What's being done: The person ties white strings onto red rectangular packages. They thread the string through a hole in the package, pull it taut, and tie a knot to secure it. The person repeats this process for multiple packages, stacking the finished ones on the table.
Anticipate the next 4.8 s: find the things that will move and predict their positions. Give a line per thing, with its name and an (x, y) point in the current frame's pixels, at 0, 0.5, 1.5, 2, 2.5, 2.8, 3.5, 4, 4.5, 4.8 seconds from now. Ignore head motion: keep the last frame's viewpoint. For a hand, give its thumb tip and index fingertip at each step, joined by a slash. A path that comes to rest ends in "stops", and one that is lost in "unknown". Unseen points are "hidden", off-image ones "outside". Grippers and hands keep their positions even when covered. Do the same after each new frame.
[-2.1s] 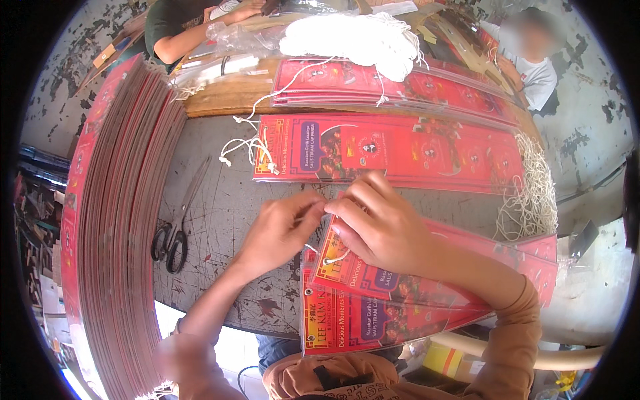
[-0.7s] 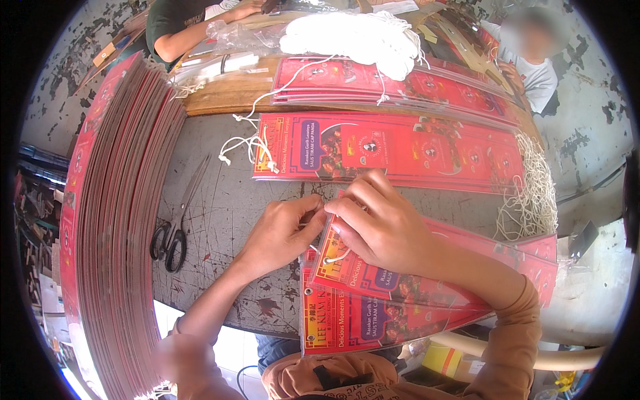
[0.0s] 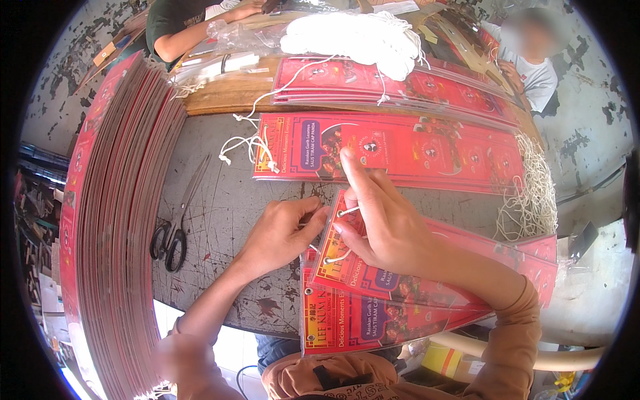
white string: (352, 232) (335, 243) (346, 210) (345, 238) (340, 241) (338, 241) (345, 230) (323, 236) (334, 245) (341, 231)
left hand: (323, 213)/(312, 221) (312, 198)/(305, 207) (294, 192)/(304, 171) (324, 216)/(363, 199) (295, 238)/(368, 184) (300, 253)/(349, 170) (319, 240)/(351, 245) (313, 213)/(337, 230) (326, 249)/(321, 250) (317, 232)/(321, 224)
right hand: (340, 221)/(346, 150) (339, 231)/(324, 192) (364, 189)/(347, 177) (339, 228)/(336, 210) (334, 246)/(335, 234) (331, 249)/(330, 237) (353, 253)/(337, 247) (324, 267)/(315, 260) (336, 247)/(346, 244) (340, 219)/(343, 214)

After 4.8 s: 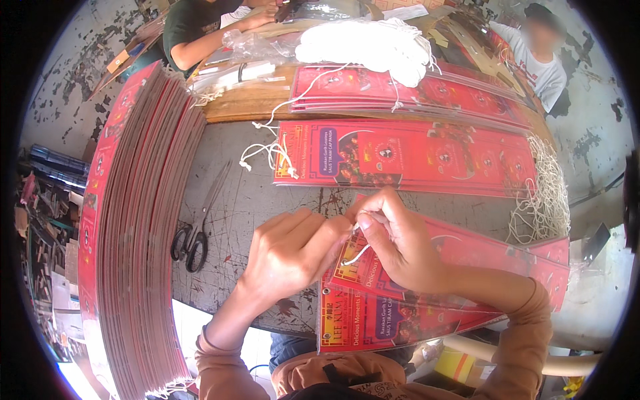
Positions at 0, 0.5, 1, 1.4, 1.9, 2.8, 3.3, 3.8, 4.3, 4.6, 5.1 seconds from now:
red rectangular package: (458, 258) (458, 258) (458, 258) (458, 258) (458, 258) (458, 258) (458, 258) (458, 258) (458, 258) (470, 264) (449, 200)
white string: (357, 234) (357, 234) (355, 236) (349, 230) (349, 232) (341, 225) (338, 224) (336, 241) (292, 147) stops
left hand: (334, 235)/(338, 227) (345, 234)/(354, 221) (346, 232)/(351, 223) (344, 226)/(346, 204) (342, 224)/(344, 211) (325, 211)/(321, 204) (345, 226)/(335, 200) (334, 234)/(336, 225) (334, 189)/(327, 189) (344, 197)/(335, 199) (274, 145)/(282, 149)
right hand: (356, 222)/(359, 218) (361, 219)/(362, 216) (361, 223)/(357, 214) (355, 232)/(357, 218) (358, 232)/(354, 222) (355, 229)/(360, 209) (356, 231)/(359, 209) (358, 235)/(356, 210) (394, 193)/(392, 171) (451, 217)/(460, 206) (397, 139)/(412, 136)

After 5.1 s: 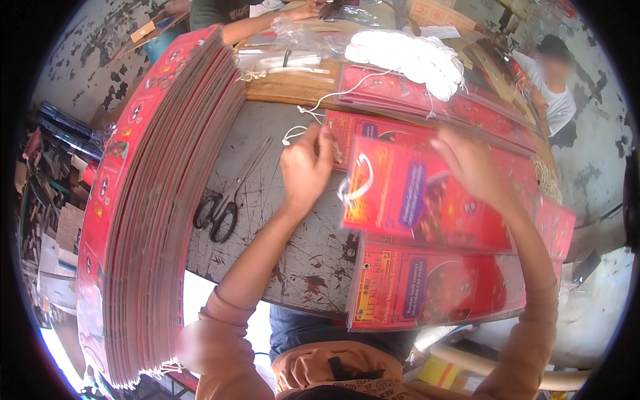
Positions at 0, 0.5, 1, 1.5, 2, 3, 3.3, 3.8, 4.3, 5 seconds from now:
red rectangular package: (470, 202) (445, 162) stops
white string: (351, 90) (331, 98) (386, 120) (492, 110) (475, 161) (445, 222) stops
left hand: (324, 130)/(329, 135) (338, 144)/(339, 136) (359, 161)/(362, 154) (361, 169)/(368, 157) (368, 172)/(370, 167) (380, 199)/(382, 194) stops
right hand: (436, 143)/(446, 143) (339, 97)/(339, 87) (385, 118)/(384, 119) (511, 125)/(493, 120) unknown

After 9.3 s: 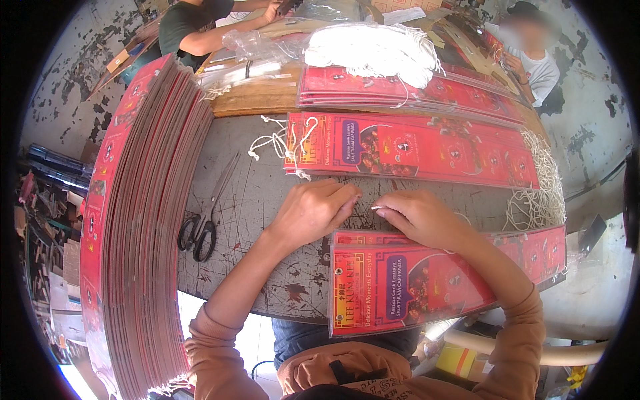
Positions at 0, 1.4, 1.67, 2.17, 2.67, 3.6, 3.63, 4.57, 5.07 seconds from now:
white string: (420, 211) (408, 228) (383, 206) (374, 213) stops
left hand: (350, 200)/(354, 193) (348, 201)/(352, 193) (355, 210)/(355, 194) (362, 211)/(364, 195) (364, 210)/(364, 200) (362, 210)/(364, 200) (362, 211)/(364, 200) (359, 209)/(362, 202) (359, 207)/(360, 198)
right hand: (380, 214)/(383, 210) (395, 199)/(390, 176) (378, 215)/(374, 199) (373, 220)/(383, 213) (377, 215)/(387, 210) (377, 217)/(387, 212) stops

